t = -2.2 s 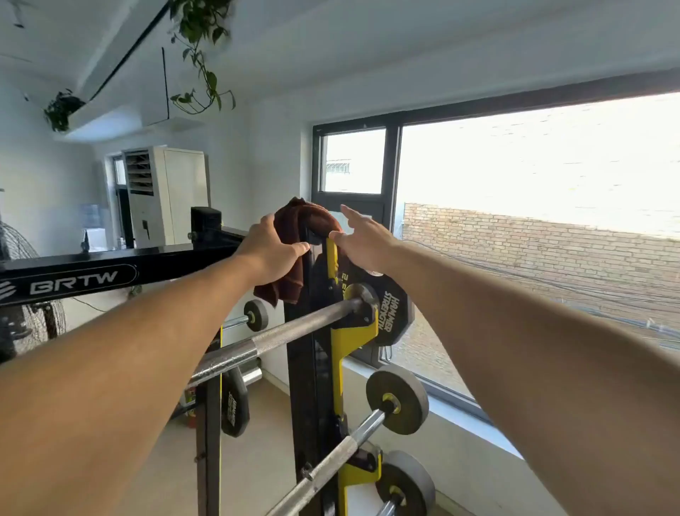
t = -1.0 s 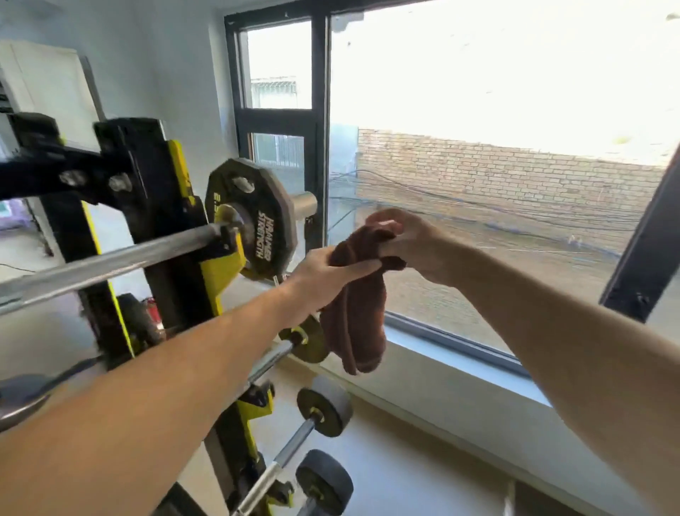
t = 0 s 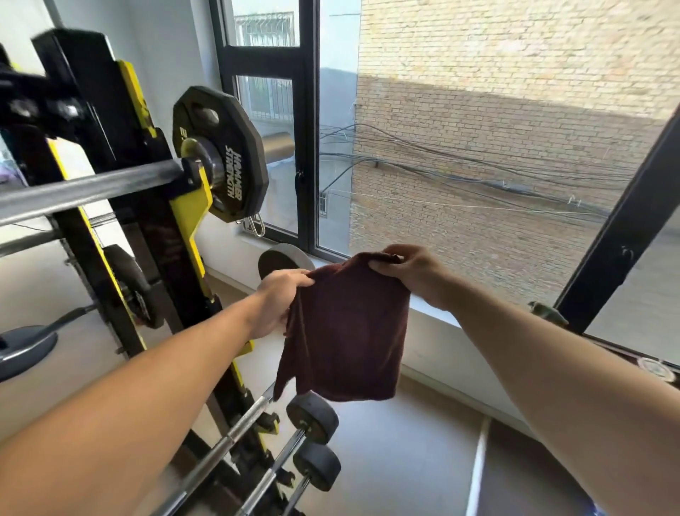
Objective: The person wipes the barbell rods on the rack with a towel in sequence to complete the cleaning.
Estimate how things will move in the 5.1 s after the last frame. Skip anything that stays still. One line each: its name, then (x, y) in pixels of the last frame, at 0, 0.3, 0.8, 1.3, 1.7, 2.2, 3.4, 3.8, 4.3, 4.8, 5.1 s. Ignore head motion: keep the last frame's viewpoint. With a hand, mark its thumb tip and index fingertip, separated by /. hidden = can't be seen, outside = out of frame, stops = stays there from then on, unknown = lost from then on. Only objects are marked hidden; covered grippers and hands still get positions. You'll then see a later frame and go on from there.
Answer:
dark brown towel: (347, 330) (336, 327) (350, 325) (337, 335) (347, 348) (357, 386) (335, 386) (333, 374) (327, 359) (328, 359) (328, 369)
left hand: (312, 283)/(328, 284) (320, 270)/(329, 270) (326, 263)/(327, 263) (322, 243)/(332, 242) (353, 204)/(353, 216) (335, 285)/(332, 293) (322, 294)/(319, 301) (331, 298)/(335, 303) (318, 262)/(317, 272) (320, 282)/(317, 290) (319, 280)/(313, 290)
right hand: (369, 264)/(375, 264) (353, 294)/(364, 302) (366, 286)/(359, 276) (365, 260)/(362, 261) (364, 356)/(360, 348) (366, 346)/(364, 353) (342, 345)/(329, 326) (336, 306)/(347, 322) (357, 402)/(358, 395) (389, 382)/(397, 375) (386, 372)/(391, 381)

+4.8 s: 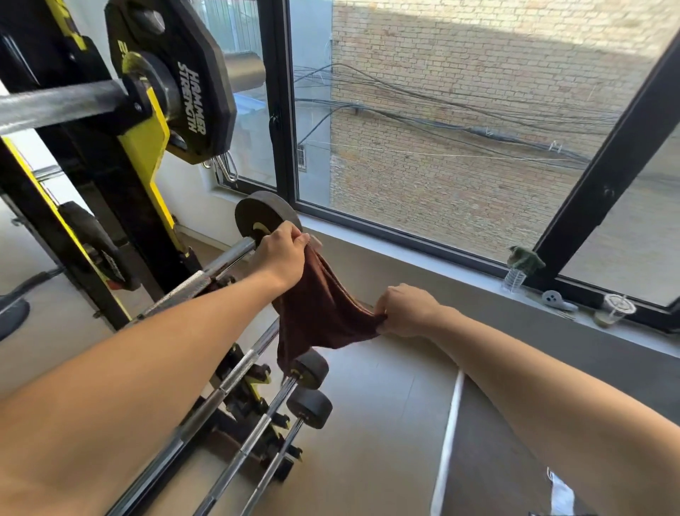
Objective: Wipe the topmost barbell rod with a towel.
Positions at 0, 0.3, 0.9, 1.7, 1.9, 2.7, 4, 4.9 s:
dark brown towel: (317, 309) (317, 318) (329, 306) (139, 176) (46, 96) outside outside (60, 161)
left hand: (304, 230)/(300, 239) (303, 228)/(296, 238) (323, 256)/(308, 238) outside outside outside outside outside
right hand: (379, 327)/(386, 321) (376, 318)/(381, 326) (334, 253)/(317, 243) (136, 78)/(121, 76) outside outside outside (44, 139)/outside

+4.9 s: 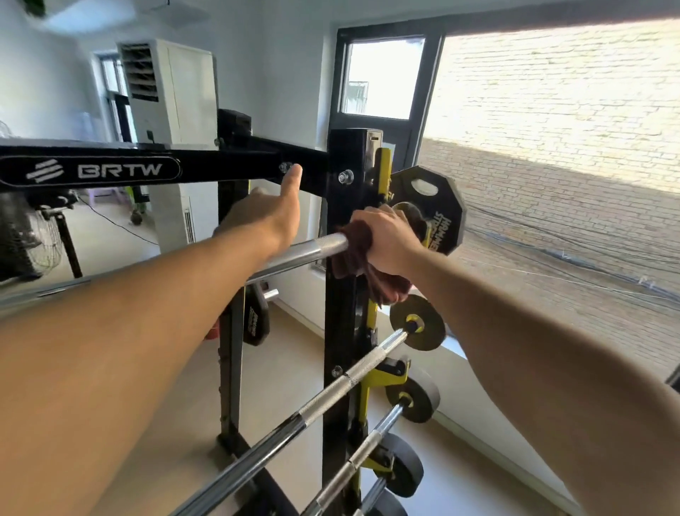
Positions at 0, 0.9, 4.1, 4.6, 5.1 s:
dark brown towel: (363, 261) (109, 369) outside outside outside
left hand: (293, 164)/(267, 205) (142, 191)/(147, 278) outside outside outside
right hand: (357, 246)/(346, 233) (84, 353)/(83, 296) outside outside unknown

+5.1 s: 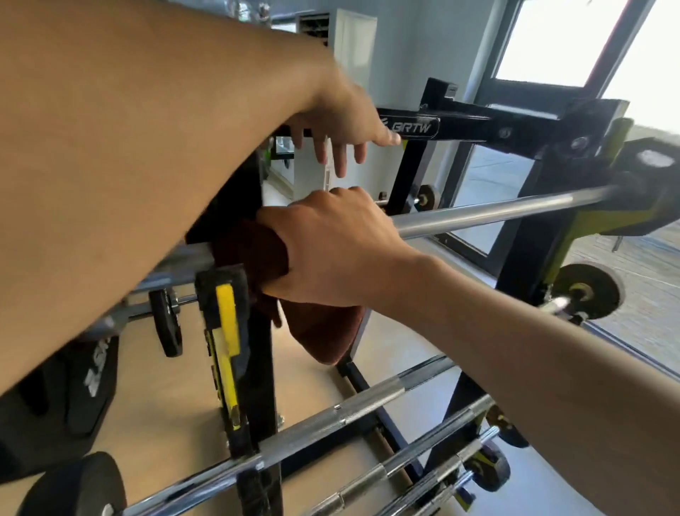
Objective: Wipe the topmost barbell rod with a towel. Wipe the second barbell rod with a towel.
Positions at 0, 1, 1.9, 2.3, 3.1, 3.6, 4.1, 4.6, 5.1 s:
dark brown towel: (297, 306) (583, 226) (569, 229) (536, 231) (579, 229) (555, 234) (564, 228) (592, 202) (586, 330)
left hand: (393, 139)/(361, 165) (557, 234)/(538, 192) (591, 152)/(532, 174) (581, 151)/(530, 189) (580, 155)/(521, 180) (579, 148)/(519, 180) (592, 137)/(556, 174) (626, 220)/(609, 236) (592, 300)/(594, 338)
right hand: (252, 279)/(265, 245) (569, 205)/(574, 193) (570, 208)/(565, 191) (539, 211)/(535, 194) (581, 207)/(569, 189) (566, 211)/(553, 189) (571, 214)/(564, 185) (577, 263)/(570, 230) (598, 325)/(593, 303)

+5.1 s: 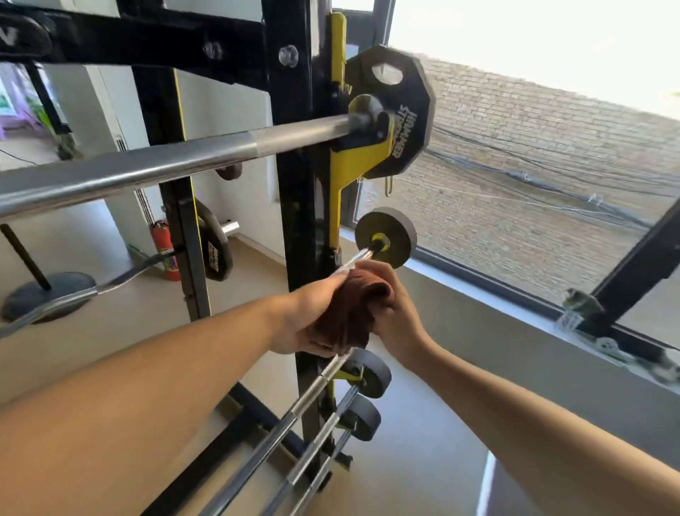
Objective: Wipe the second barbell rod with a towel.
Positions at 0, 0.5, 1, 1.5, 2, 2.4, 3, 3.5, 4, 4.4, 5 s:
dark brown towel: (351, 309) (391, 304) (389, 278) (363, 279) (349, 270) (361, 269) (368, 265) (309, 268) (282, 330) (263, 358) (273, 341)
left hand: (348, 271)/(363, 313) (374, 228)/(371, 231) (392, 200)/(395, 194) (364, 260)/(361, 255) (343, 274)/(328, 278) (343, 278)/(325, 266) (346, 275)/(327, 282) (291, 251)/(297, 247) (239, 291)/(211, 283) (237, 305)/(236, 332) (250, 283)/(246, 317)
right hand: (361, 299)/(355, 271) (392, 320)/(387, 278) (383, 240)/(378, 236) (366, 287)/(349, 252) (348, 273)/(341, 266) (352, 268)/(348, 264) (367, 262)/(354, 255) (317, 270)/(327, 239) (313, 356)/(296, 287) (253, 357)/(237, 334) (275, 341)/(266, 322)

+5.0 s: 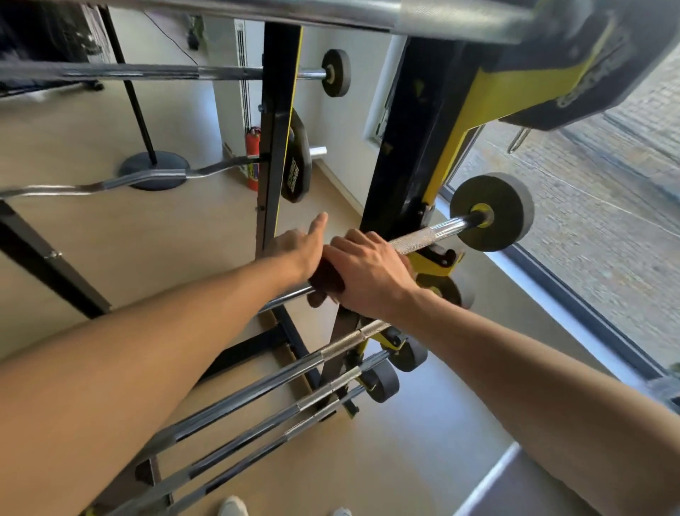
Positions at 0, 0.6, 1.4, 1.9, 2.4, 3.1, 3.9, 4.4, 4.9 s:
dark brown towel: (326, 280) (331, 274) (374, 279) (310, 292) (344, 283) (351, 241) (391, 269) (373, 280) (339, 291)
left hand: (322, 210)/(307, 246) (308, 202)/(298, 241) (306, 206)/(296, 249) (293, 203)/(285, 240) (352, 243)/(342, 270) (337, 174)/(334, 166) (323, 314)/(307, 270) (308, 323)/(310, 246) (317, 320)/(312, 219)
right hand: (328, 281)/(326, 258) (334, 281)/(333, 256) (367, 261)/(359, 249) (310, 298)/(298, 259) (375, 259)/(390, 260) (385, 234)/(389, 216) (382, 261)/(379, 248) (375, 264)/(368, 250) (336, 280)/(330, 262)

